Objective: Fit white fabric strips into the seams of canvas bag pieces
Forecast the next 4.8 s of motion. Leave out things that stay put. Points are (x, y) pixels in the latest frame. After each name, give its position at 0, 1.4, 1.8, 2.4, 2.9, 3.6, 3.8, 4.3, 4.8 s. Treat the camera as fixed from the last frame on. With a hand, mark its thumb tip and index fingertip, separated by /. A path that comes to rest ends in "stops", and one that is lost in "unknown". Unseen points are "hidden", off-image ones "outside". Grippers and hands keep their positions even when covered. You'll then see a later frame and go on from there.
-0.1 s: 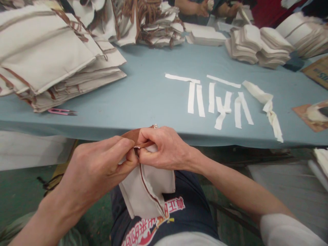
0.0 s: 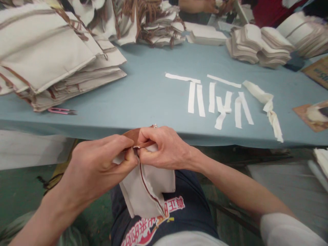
cream canvas bag piece with brown trim: (146, 179) (140, 182) (142, 180) (146, 181) (160, 184) (161, 184) (158, 181) (155, 178) (158, 183)
right hand: (141, 152)/(145, 150) (141, 159)/(144, 157) (144, 160)/(147, 157) (142, 155)/(148, 161) (136, 157)/(158, 162) (139, 177)/(164, 165) (136, 172)/(162, 162) (143, 151)/(151, 157) (148, 153)/(154, 160)

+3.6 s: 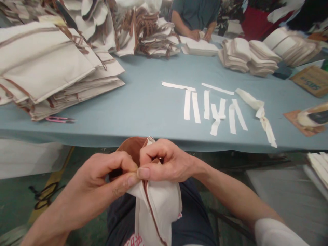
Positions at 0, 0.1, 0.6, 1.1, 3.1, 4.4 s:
cream canvas bag piece with brown trim: (154, 195) (151, 191) (148, 188) (152, 193) (134, 178) (145, 183)
left hand: (138, 172)/(125, 191) (142, 170)/(135, 184) (132, 163)/(130, 171) unknown
right hand: (131, 189)/(158, 175) (129, 184)/(156, 172) (137, 161)/(146, 167) (142, 163)/(148, 169) (141, 156)/(148, 154) (134, 169)/(148, 155)

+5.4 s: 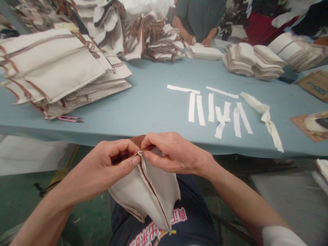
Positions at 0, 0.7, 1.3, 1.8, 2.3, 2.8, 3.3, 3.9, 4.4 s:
cream canvas bag piece with brown trim: (146, 183) (148, 184) (149, 182) (150, 184) (159, 184) (156, 185) (154, 186) (156, 186) (160, 193)
left hand: (143, 160)/(139, 166) (135, 159)/(129, 169) (130, 159)/(131, 163) (125, 164)/(124, 176) (129, 170)/(142, 166) (141, 159)/(133, 171) (140, 171)/(136, 170) (149, 167)/(131, 183) (148, 180)/(134, 191)
right hand: (144, 155)/(146, 156) (139, 162)/(144, 158) (140, 160)/(145, 160) (141, 162)/(142, 162) (143, 162)/(148, 163) (154, 163)/(155, 166) (148, 175)/(154, 173) (156, 169)/(155, 174) (152, 184)/(158, 175)

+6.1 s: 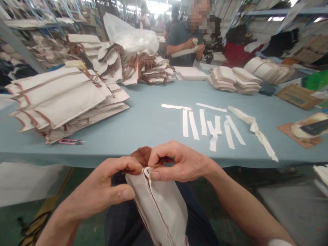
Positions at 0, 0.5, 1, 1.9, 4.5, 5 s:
cream canvas bag piece with brown trim: (156, 200) (155, 195) (155, 202) (143, 205) hidden hidden
white fabric strip: (176, 107) (176, 107) (176, 107) (176, 107) hidden (167, 84)
left hand: (141, 188)/(138, 182) (151, 175)/(145, 183) (145, 175)/(130, 194) (123, 161)/(129, 186) unknown
right hand: (146, 183)/(153, 178) (148, 177)/(157, 169) (142, 193)/(154, 178) (134, 182)/(147, 177) unknown

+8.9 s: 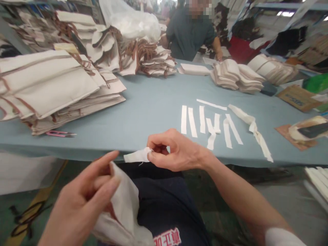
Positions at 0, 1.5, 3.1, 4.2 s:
cream canvas bag piece with brown trim: hidden (114, 207) (111, 181) (115, 196)
white fabric strip: (142, 156) (133, 162) hidden hidden
right hand: (150, 157)/(158, 158) (122, 157)/(131, 164) (127, 183)/(132, 189) (105, 184)/(117, 183)

